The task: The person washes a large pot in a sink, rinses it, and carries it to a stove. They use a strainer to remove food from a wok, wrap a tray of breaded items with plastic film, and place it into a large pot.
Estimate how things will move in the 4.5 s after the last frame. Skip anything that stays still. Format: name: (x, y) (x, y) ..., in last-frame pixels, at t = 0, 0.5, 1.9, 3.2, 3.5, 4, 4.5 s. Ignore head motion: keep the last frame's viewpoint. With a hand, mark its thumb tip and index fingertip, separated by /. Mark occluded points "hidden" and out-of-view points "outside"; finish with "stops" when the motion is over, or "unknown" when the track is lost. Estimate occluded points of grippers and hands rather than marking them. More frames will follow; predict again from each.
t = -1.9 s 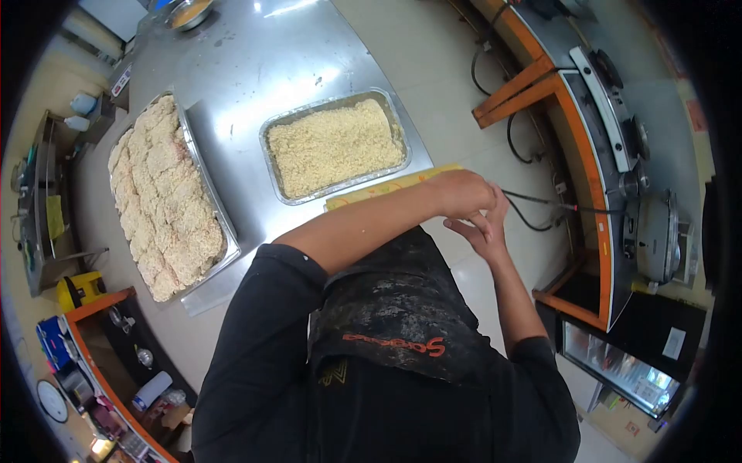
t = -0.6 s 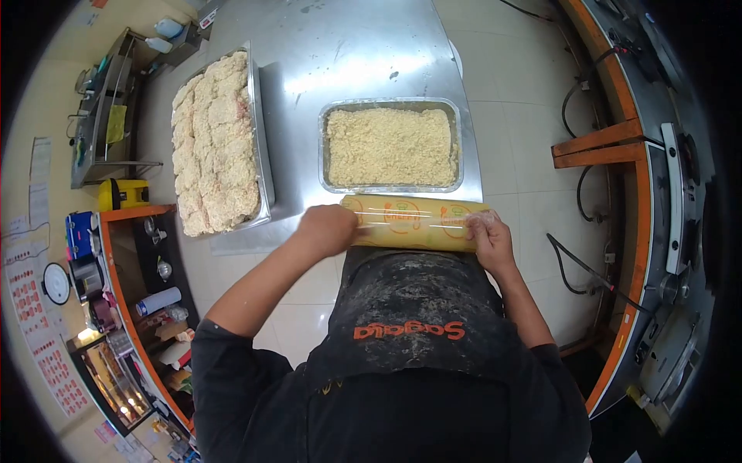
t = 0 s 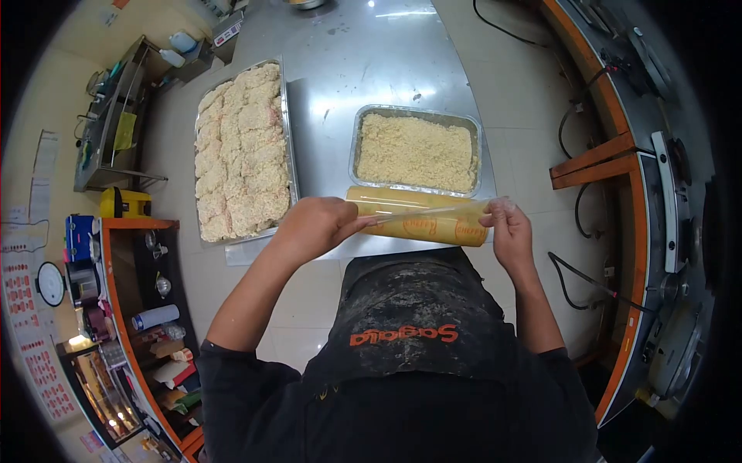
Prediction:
yellow roll of plastic film: (417, 216) (414, 180) (414, 180) (414, 180) (414, 180) (403, 110) (406, 129)
small metal tray of breadcrumbs: (415, 152) (415, 152) (404, 110) (422, 187) (425, 187) (420, 181) (420, 181)
left hand: (367, 224)/(341, 224) (335, 108)/(310, 106) (345, 71)/(355, 75) (357, 154)/(360, 160) (357, 159)/(359, 167) (353, 108)/(349, 120) (325, 103)/(328, 123)
right hand: (495, 206)/(487, 211) (514, 102)/(504, 109) (458, 67)/(455, 72) (476, 148)/(477, 157) (482, 141)/(484, 144) (450, 77)/(452, 91) (469, 91)/(460, 100)

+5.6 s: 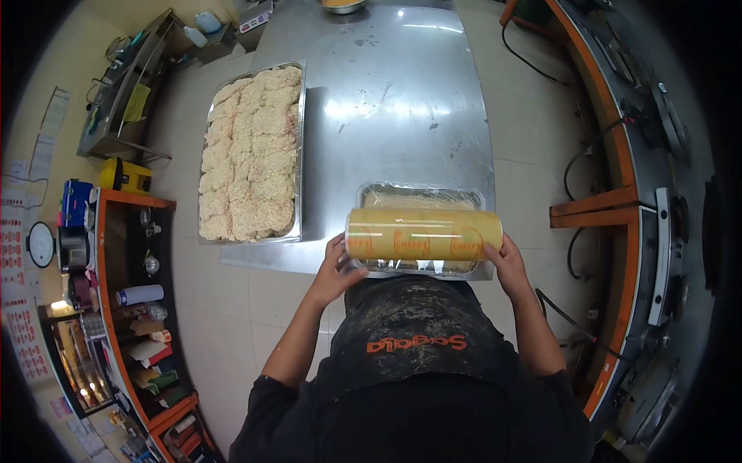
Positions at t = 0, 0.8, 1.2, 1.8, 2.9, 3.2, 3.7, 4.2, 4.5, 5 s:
yellow roll of plastic film: (423, 235) (424, 220) (415, 251) (418, 252) (433, 124) (433, 124) (415, 122) (410, 123) (408, 122) (406, 87)
small metal tray of breadcrumbs: (422, 214) (422, 217) (418, 204) (423, 180) (423, 42) (422, 189) (432, 208) (438, 211) stops
left hand: (356, 263)/(355, 243) (371, 188)/(367, 196) (368, 164)/(360, 176) (371, 128)/(366, 142) (295, 7)/(318, 14) (349, 165)/(357, 169) (375, 132)/(371, 150) (372, 143)/(373, 148) (370, 145)/(371, 147) (380, 134)/(366, 130)
right hand: (487, 244)/(482, 233) (497, 206)/(483, 214) (504, 232)/(483, 241) (471, 230)/(464, 244) (522, 29)/(496, 41) (487, 169)/(471, 181) (493, 190)/(485, 198) (493, 179)/(504, 179) (415, 136)/(404, 98) (429, 67)/(460, 56)

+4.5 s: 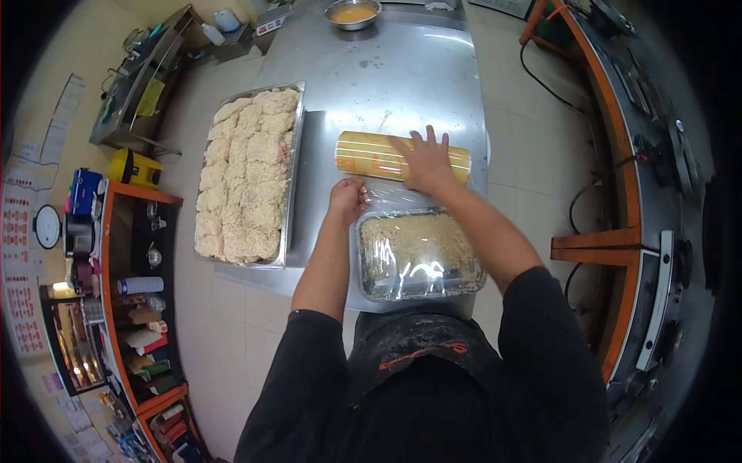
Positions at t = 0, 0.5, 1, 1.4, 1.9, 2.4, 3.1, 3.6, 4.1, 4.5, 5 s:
yellow roll of plastic film: (401, 159) (403, 119) (406, 122) (408, 123) (405, 120) (406, 113) (360, 90) stops
left hand: (361, 180)/(362, 181) (371, 169)/(359, 164) (459, 141)/(476, 131) (464, 147)/(467, 144) (461, 103)/(457, 97) (446, 117)/(432, 80) (373, 51)/(354, 65) (443, 183)/(464, 173) (391, 167)/(386, 164) (388, 273)/(385, 267) (376, 241)/(370, 246)
right hand: (404, 177)/(396, 137) (427, 102)/(463, 89) (460, 159)/(453, 167) (466, 155)/(461, 161) (458, 163)/(463, 169) (447, 172)/(450, 182) (464, 235)/(467, 228) (473, 201)/(474, 195) (472, 191)/(473, 188) (476, 255)/(477, 249) (496, 253)/(486, 249)

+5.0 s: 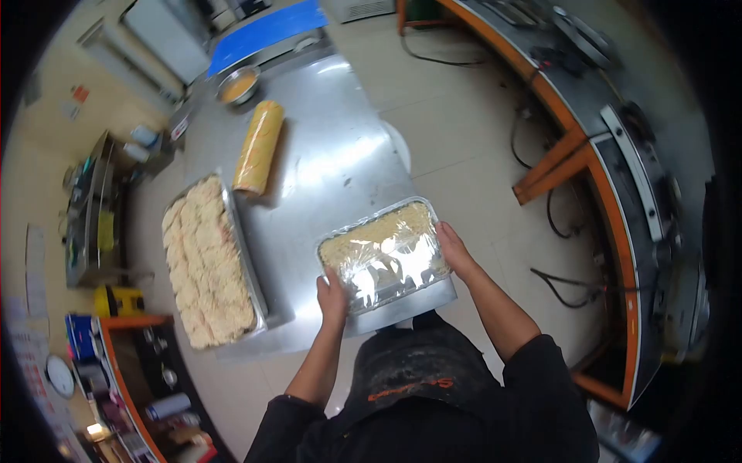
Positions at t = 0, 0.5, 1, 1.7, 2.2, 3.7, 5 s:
small metal tray of breadcrumbs: (384, 255) (539, 358) (618, 400) (647, 415) (664, 388) hidden hidden
left hand: (329, 269)/(330, 277) (473, 339)/(477, 339) (617, 373)/(612, 374) (679, 369)/(674, 370) unknown
right hand: (439, 224)/(432, 226) (577, 377)/(564, 356) (602, 420)/(602, 411) (636, 436)/(636, 429) (656, 405)/(655, 397) unknown

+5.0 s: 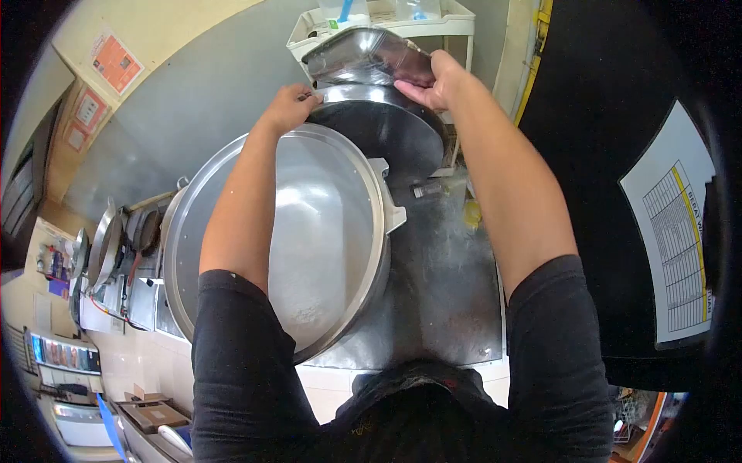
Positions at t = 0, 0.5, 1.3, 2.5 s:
small metal tray of breadcrumbs: (371, 60) (383, 81) (401, 81) (396, 108)
large round steel pot lid: (377, 133) (382, 136) (396, 131) (394, 160)
left hand: (319, 95)/(311, 98) (334, 90)/(326, 102) (355, 87)/(330, 89) (236, 437)/(264, 437)
right hand: (426, 61)/(405, 63) (427, 72)/(415, 76) (421, 76)/(438, 96) (447, 204)/(447, 195)

